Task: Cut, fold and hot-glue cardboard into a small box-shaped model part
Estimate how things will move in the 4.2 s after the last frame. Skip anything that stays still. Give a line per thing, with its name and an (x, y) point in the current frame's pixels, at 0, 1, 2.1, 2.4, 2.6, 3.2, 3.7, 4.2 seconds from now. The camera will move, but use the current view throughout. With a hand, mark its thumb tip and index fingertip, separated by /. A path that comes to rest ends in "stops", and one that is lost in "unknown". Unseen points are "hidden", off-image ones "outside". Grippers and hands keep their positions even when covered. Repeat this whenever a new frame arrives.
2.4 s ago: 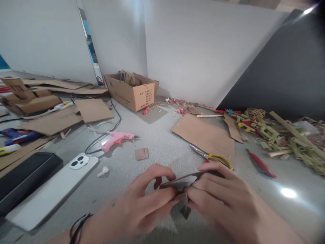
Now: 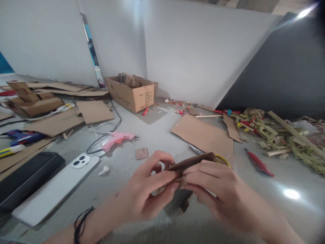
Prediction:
small cardboard box model: (184, 176) (187, 174) (187, 176) (186, 177) (187, 177) (185, 177) (190, 184) (187, 185)
left hand: (170, 182)/(180, 185) (176, 177)/(184, 181) (179, 179)/(187, 182) (183, 191)/(187, 182) (186, 187)/(184, 181) (186, 184)/(184, 181) (185, 196)/(188, 186) (185, 194)/(191, 189)
right hand: (192, 185)/(182, 190) (188, 180)/(184, 186) (187, 180)/(188, 188) (188, 180)/(190, 189) (188, 180)/(190, 190) (193, 180)/(189, 182) (196, 179)/(187, 189) (196, 184)/(189, 196)

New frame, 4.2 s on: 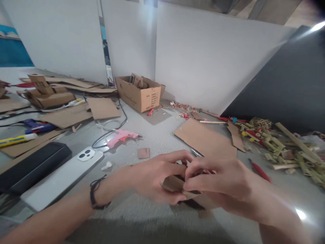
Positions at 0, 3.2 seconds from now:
small cardboard box model: (188, 188) (172, 167)
pink hot glue gun: (122, 136) (140, 138)
left hand: (186, 197)/(192, 193) (133, 147)/(128, 128)
right hand: (198, 188)/(189, 200) (180, 157)/(174, 159)

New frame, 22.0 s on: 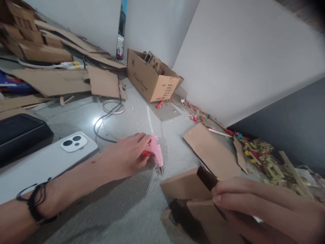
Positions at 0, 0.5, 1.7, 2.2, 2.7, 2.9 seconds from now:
small cardboard box model: (199, 205) (212, 209) outside outside outside outside
left hand: (149, 155)/(151, 147) (185, 179)/(197, 172) outside outside outside unknown
right hand: (227, 203)/(218, 205) (233, 196)/(232, 207) outside outside outside outside

